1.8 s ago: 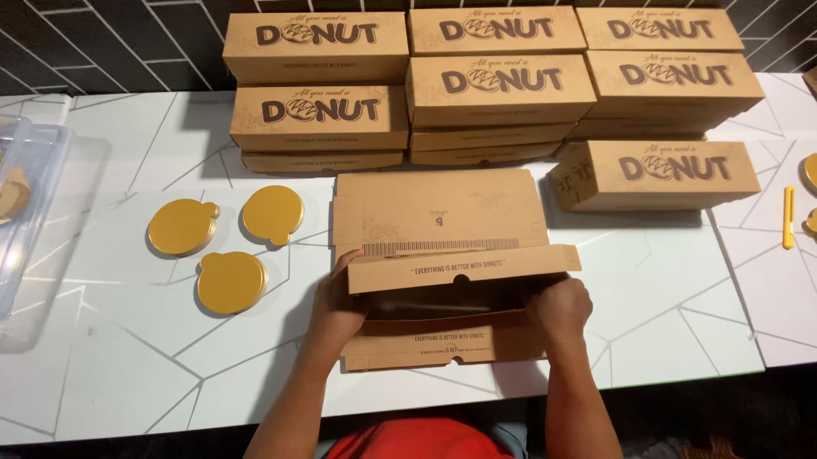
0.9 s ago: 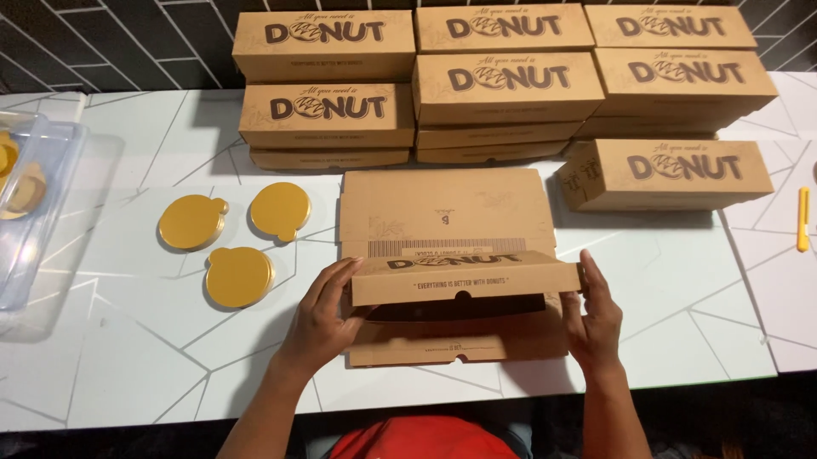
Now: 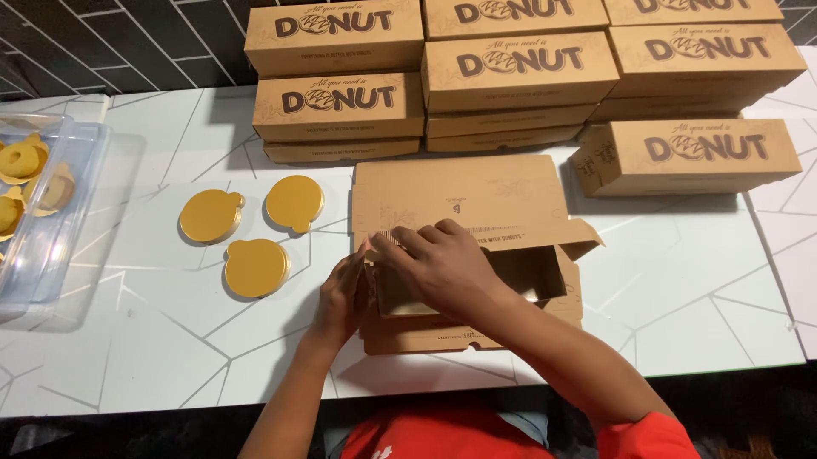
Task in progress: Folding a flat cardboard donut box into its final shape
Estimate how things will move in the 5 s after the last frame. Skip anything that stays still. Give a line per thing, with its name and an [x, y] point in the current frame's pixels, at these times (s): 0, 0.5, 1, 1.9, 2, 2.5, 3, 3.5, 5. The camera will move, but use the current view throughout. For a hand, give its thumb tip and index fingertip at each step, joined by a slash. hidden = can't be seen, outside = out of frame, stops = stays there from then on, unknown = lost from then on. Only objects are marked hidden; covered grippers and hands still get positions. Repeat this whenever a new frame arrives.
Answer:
left hand: [378, 280]/[365, 241] [366, 272]/[368, 240] [385, 295]/[366, 249] [365, 286]/[362, 270] [366, 286]/[364, 271] [369, 288]/[367, 276] [367, 284]/[369, 276] [368, 280]/[365, 271] [369, 280]/[369, 279]
right hand: [387, 254]/[378, 237] [375, 272]/[367, 254] [378, 299]/[393, 292] [398, 288]/[385, 285] [396, 286]/[384, 272] [390, 287]/[384, 279] [394, 280]/[392, 278] [390, 278]/[409, 295] [390, 283]/[383, 282]

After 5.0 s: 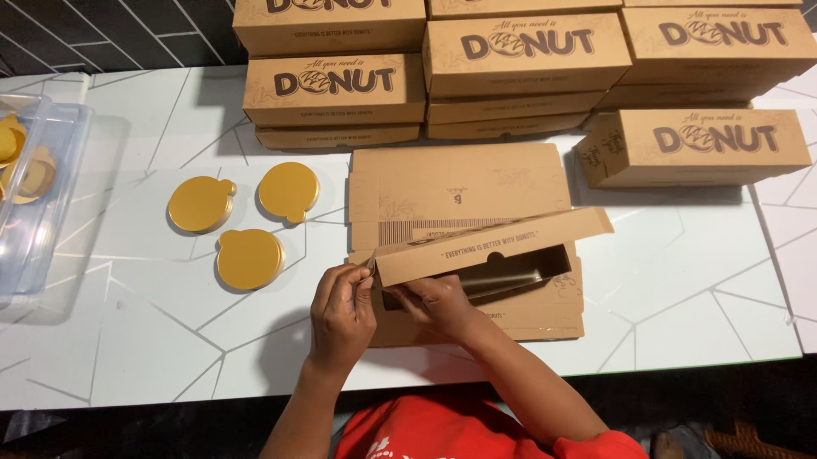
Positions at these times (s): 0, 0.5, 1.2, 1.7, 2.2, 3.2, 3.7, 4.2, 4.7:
folded cardboard donut box: [480, 264] [479, 257] [471, 252] [441, 274] [455, 274] [430, 273] [427, 274] [425, 264] [428, 271]
left hand: [366, 275]/[367, 274] [371, 281]/[372, 275] [366, 272]/[354, 255] [318, 271]/[318, 236] [405, 267]/[421, 235] [557, 272]/[550, 249] [555, 286]/[521, 287] [528, 270]/[525, 272] [546, 280]/[522, 282]
right hand: [388, 278]/[381, 277] [398, 284]/[393, 281] [415, 281]/[395, 273] [541, 252]/[551, 248] [552, 261]/[551, 241] [536, 271]/[530, 282] [523, 268]/[536, 244] [529, 266]/[533, 247] [521, 268]/[528, 252]

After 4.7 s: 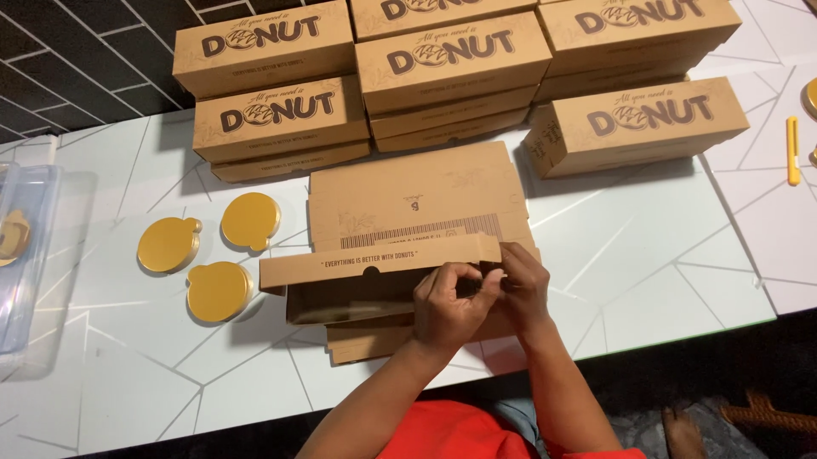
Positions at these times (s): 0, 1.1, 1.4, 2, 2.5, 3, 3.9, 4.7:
folded cardboard donut box: [386, 278] [369, 264] [370, 264] [373, 265] [373, 264] [373, 265] [380, 282] [422, 280]
left hand: [496, 272]/[474, 276] [468, 274]/[461, 278] [470, 264]/[468, 263] [470, 267]/[474, 264] [473, 272]/[480, 270] [469, 272]/[476, 277] [458, 256]/[458, 248] [314, 323]/[328, 270]
right hand: [478, 263]/[482, 247] [483, 259]/[476, 243] [483, 258]/[478, 249] [487, 255]/[479, 252] [483, 259]/[480, 256] [487, 259]/[479, 258] [484, 258]/[477, 251] [528, 252]/[512, 227]

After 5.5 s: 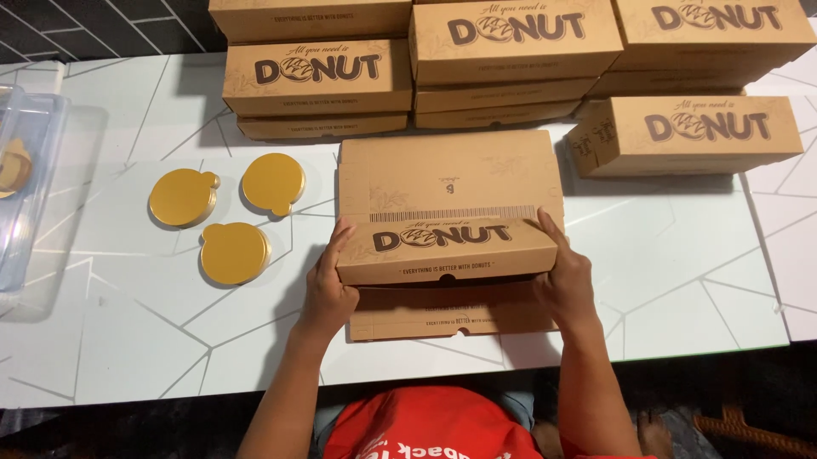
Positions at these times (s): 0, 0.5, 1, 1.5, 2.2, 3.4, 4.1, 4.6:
folded cardboard donut box: [446, 251] [446, 254] [447, 254] [445, 258] [442, 258] [434, 257] [436, 258] [427, 258]
left hand: [338, 282]/[352, 227] [339, 299]/[352, 247] [321, 275]/[342, 232] [337, 285]/[352, 257] [356, 290]/[364, 265] [412, 299]/[410, 231] [399, 301]/[399, 227] [391, 299]/[396, 222]
right hand: [545, 257]/[544, 210] [543, 280]/[538, 210] [554, 275]/[540, 229] [554, 288]/[533, 231] [536, 288]/[530, 252] [448, 300]/[448, 228] [464, 297]/[461, 236] [420, 299]/[420, 231]

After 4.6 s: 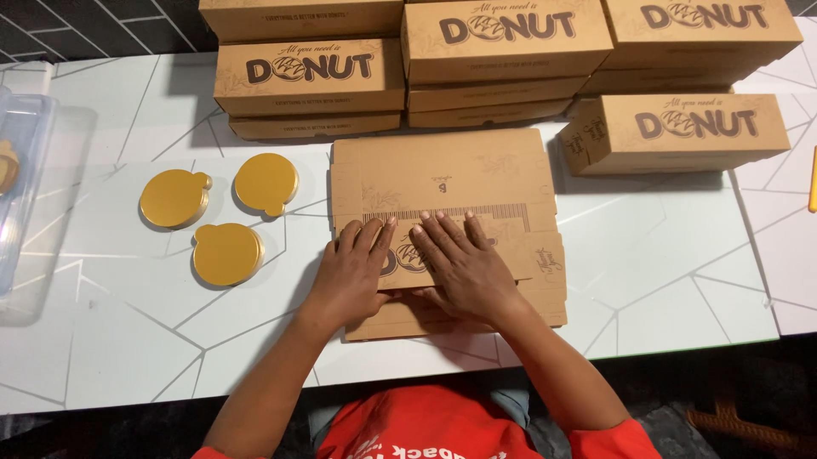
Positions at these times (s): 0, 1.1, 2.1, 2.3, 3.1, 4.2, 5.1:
folded cardboard donut box: [424, 256] [435, 258] [474, 249] [537, 243] [674, 201] [672, 195] [671, 193]
left hand: [388, 298]/[392, 221] [359, 295]/[363, 261] [391, 305]/[383, 261] [389, 310]/[381, 271] [376, 309]/[376, 286] [377, 312]/[377, 286] [386, 349]/[365, 291]
right hand: [416, 298]/[416, 230] [508, 288]/[504, 251] [544, 261]/[570, 231] [609, 250]/[639, 245] [735, 218]/[794, 223] [696, 204]/[739, 209] [521, 323]/[535, 263]

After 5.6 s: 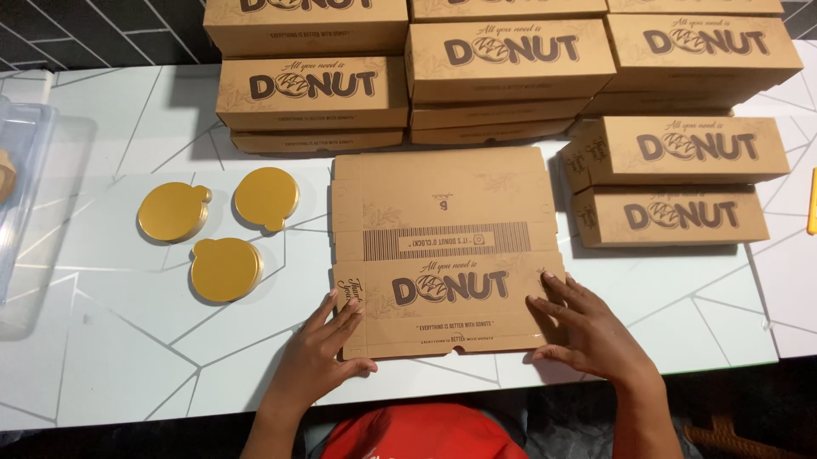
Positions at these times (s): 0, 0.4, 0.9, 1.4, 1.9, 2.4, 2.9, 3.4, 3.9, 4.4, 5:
flat cardboard donut box blank: [447, 249] [448, 247] [453, 244] [457, 246] [452, 249] [448, 251] [444, 250] [440, 250] [442, 251] [444, 250] [476, 314]
left hand: [377, 371]/[359, 314] [372, 340]/[359, 297] [367, 325]/[360, 300] [356, 323]/[347, 302] [357, 330]/[349, 304] [362, 370]/[357, 318] [365, 367]/[354, 317] [365, 365]/[356, 322] [361, 365]/[362, 326] [352, 343]/[359, 326] [325, 352]/[337, 310]
right hand: [536, 357]/[532, 297] [535, 311]/[553, 264] [537, 295]/[556, 260] [527, 300]/[541, 265] [524, 306]/[534, 273] [527, 360]/[520, 305] [528, 344]/[524, 295] [529, 346]/[527, 305] [533, 345]/[534, 305] [548, 327]/[538, 300] [638, 295]/[601, 291]

